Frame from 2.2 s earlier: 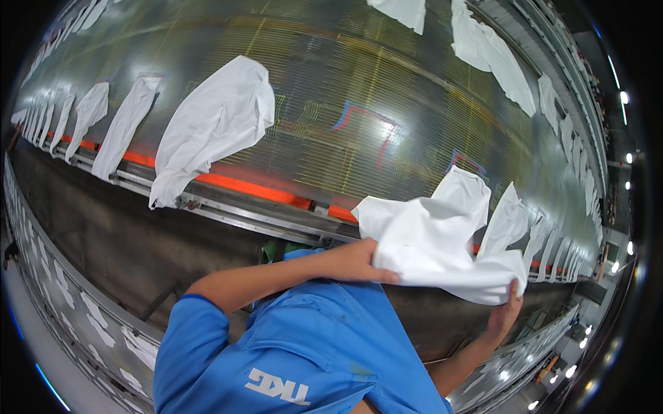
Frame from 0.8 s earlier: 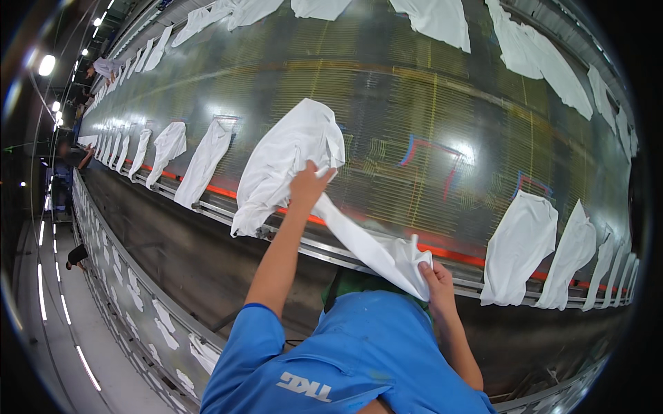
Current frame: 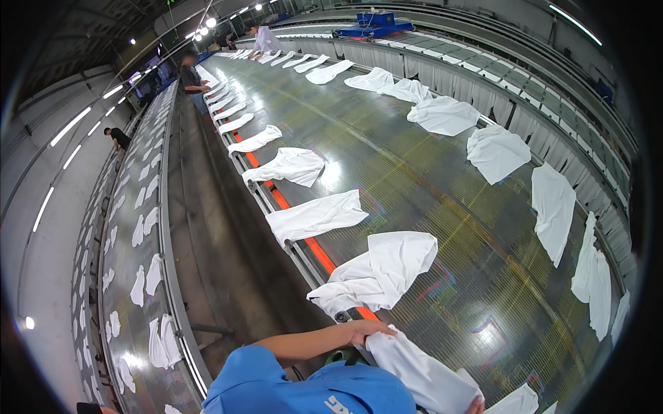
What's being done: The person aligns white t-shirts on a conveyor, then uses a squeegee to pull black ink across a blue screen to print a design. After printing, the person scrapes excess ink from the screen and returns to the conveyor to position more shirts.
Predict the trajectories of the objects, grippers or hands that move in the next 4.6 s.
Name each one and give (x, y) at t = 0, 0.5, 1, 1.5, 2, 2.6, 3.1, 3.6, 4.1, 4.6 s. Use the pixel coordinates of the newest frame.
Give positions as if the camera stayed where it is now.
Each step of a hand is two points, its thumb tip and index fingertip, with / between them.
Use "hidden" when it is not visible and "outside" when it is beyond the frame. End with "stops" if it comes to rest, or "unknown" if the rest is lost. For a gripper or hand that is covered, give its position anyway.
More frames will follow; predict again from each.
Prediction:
white fabric panel: (423, 373) (424, 367) (428, 360) (403, 368) (442, 306) (435, 308) (428, 317) (427, 319) (425, 321) (422, 323)
left hand: (395, 332)/(397, 336) (391, 328)/(388, 331) (393, 317)/(381, 310) (374, 310)/(366, 306) (399, 258)/(391, 257) (383, 265)/(381, 264) (369, 275)/(366, 272) (378, 282)/(374, 273) (384, 287)/(379, 279) (376, 290)/(372, 280)
right hand: (477, 399)/(472, 396) outside/(467, 411) (477, 410)/(480, 408) (461, 393)/(454, 390) (492, 332)/(490, 330) (452, 359)/(459, 350) (436, 369)/(442, 367) (438, 368)/(435, 373) (435, 369)/(434, 376) (429, 376)/(430, 382)

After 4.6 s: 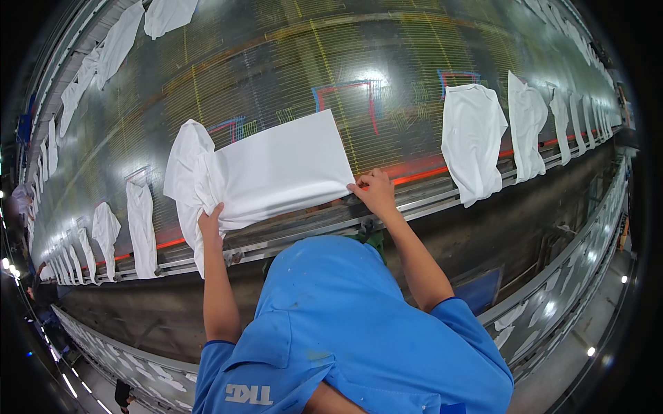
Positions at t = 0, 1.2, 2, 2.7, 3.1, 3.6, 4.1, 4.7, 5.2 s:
right hand: (349, 188)/(359, 189) (352, 196)/(361, 196) (351, 202)/(360, 200) (353, 197)/(362, 195) (350, 184)/(358, 185) (351, 183)/(358, 186) (306, 188)/(313, 155) (320, 177)/(330, 145) (315, 170)/(328, 139)

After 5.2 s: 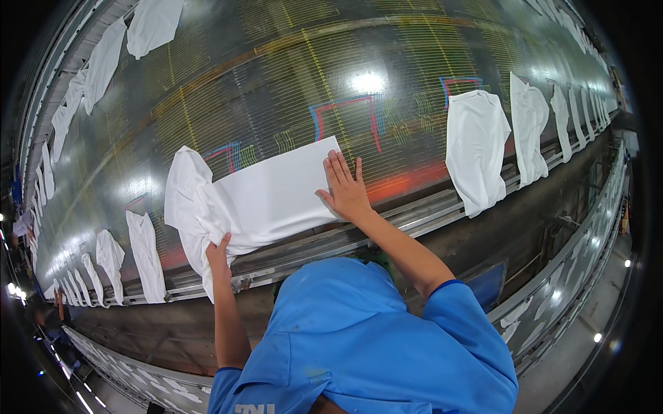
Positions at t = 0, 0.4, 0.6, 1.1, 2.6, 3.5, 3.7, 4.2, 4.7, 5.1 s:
white fabric panel: (282, 195) (281, 196) (281, 196) (279, 192) (286, 188) (285, 192) (281, 195) (268, 203) stops
crumpled white garment: (194, 207) (194, 207) (194, 207) (194, 207) (194, 207) (202, 212) (203, 212) (183, 246) stops
left hand: (228, 233)/(223, 229) (229, 234)/(224, 229) (229, 234)/(223, 229) (227, 231)/(221, 226) (229, 242)/(226, 239) (207, 204)/(199, 204) (198, 198)/(193, 202) (135, 226)/(136, 229) (209, 222)/(207, 226) (207, 222)/(199, 221)
right hand: (318, 192)/(329, 158) (317, 187)/(325, 154) (311, 184)/(317, 151) (301, 185)/(307, 153) (363, 201)/(372, 199) (351, 200)/(353, 193) (318, 192)/(314, 184) (312, 195)/(306, 184) (290, 200)/(283, 172) (301, 185)/(302, 153)

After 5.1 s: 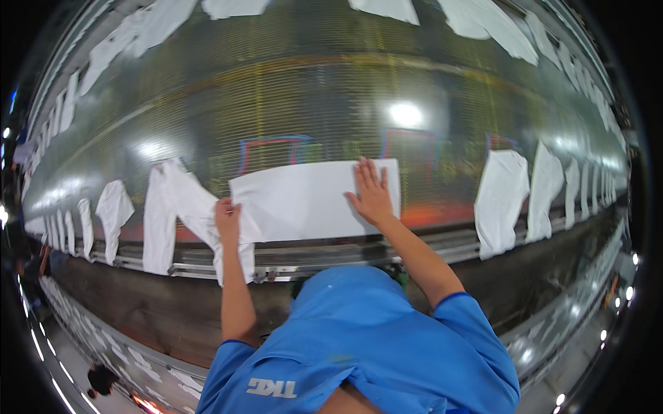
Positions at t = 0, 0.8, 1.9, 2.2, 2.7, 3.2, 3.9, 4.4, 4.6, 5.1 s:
white fabric panel: (314, 201) (324, 193) (325, 197) (321, 196) (331, 194) (340, 194) stops
left hand: (239, 204)/(230, 200) (269, 208)/(255, 204) (262, 239)/(257, 237) (270, 247)/(269, 244) (328, 235)/(322, 232) (353, 231)/(352, 226) (353, 225)/(353, 217) (329, 193)/(312, 168) (330, 194)/(310, 168) (367, 210)/(357, 179)
right hand: (348, 193)/(358, 165) (263, 188)/(268, 186) (266, 188)/(272, 181) (263, 181)/(268, 180) (311, 157)/(315, 155) (336, 153)/(341, 148) (348, 148)/(348, 142) (332, 189)/(331, 160) (332, 191)/(332, 161) (432, 234)/(437, 219)

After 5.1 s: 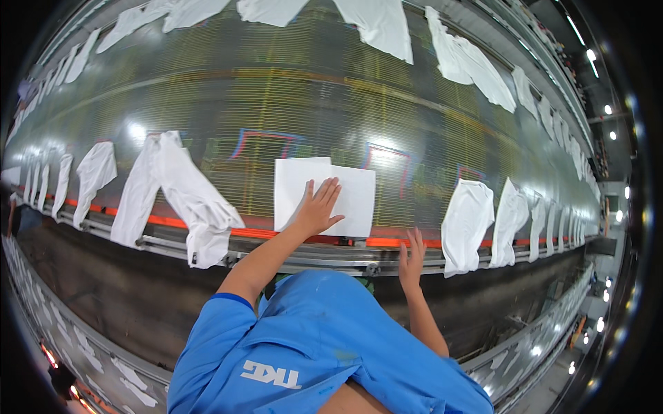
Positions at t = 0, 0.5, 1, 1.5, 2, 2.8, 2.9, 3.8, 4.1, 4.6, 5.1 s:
white fabric panel: (466, 225) (466, 225) (460, 222) (474, 221) (558, 266) (489, 253) (478, 252) (441, 252) (448, 242) (422, 192) (409, 195)
left hand: (343, 216)/(338, 185) (339, 219)/(334, 180) (418, 244)/(409, 240) (456, 235)/(453, 237) (504, 264)/(502, 256) (416, 239)/(414, 233) (410, 240)/(409, 237) (398, 256)/(386, 251) (382, 235)/(373, 230) (360, 168)/(353, 169) (357, 186)/(344, 184)
right hand: (402, 246)/(408, 233) (414, 310)/(421, 307) (480, 227)/(483, 225) (494, 218)/(490, 217) (578, 255)/(584, 248) (531, 235)/(528, 232) (520, 233)/(516, 231) (473, 244)/(469, 243) (485, 230)/(480, 229) (472, 178)/(464, 175) (447, 216)/(451, 200)

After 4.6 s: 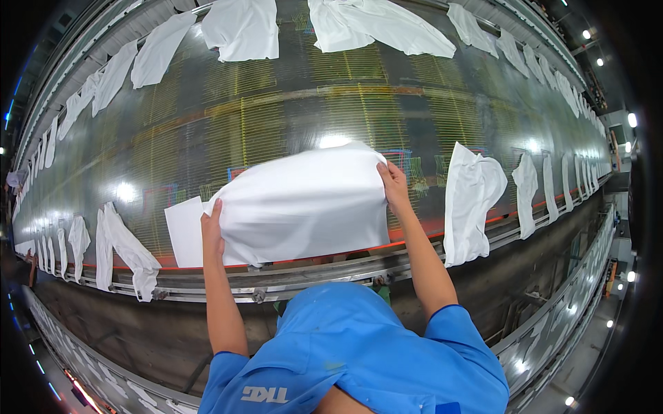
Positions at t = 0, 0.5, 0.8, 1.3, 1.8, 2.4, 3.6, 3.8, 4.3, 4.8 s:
white fabric panel: (300, 204) (297, 208) (297, 209) (299, 215) (301, 219) (304, 222) stops
left hand: (219, 201)/(224, 200) (238, 213)/(234, 212) (236, 217)/(231, 215) (241, 232)/(232, 227) (242, 235)/(233, 232) stops
right hand: (379, 164)/(374, 162) (365, 217)/(370, 195) (368, 222)/(366, 213) (367, 240)/(366, 229) (370, 245)/(369, 234) (372, 247)/(370, 237) (371, 253)/(371, 242) (370, 250)/(370, 239) (373, 248)/(372, 240) (374, 245)/(381, 240)

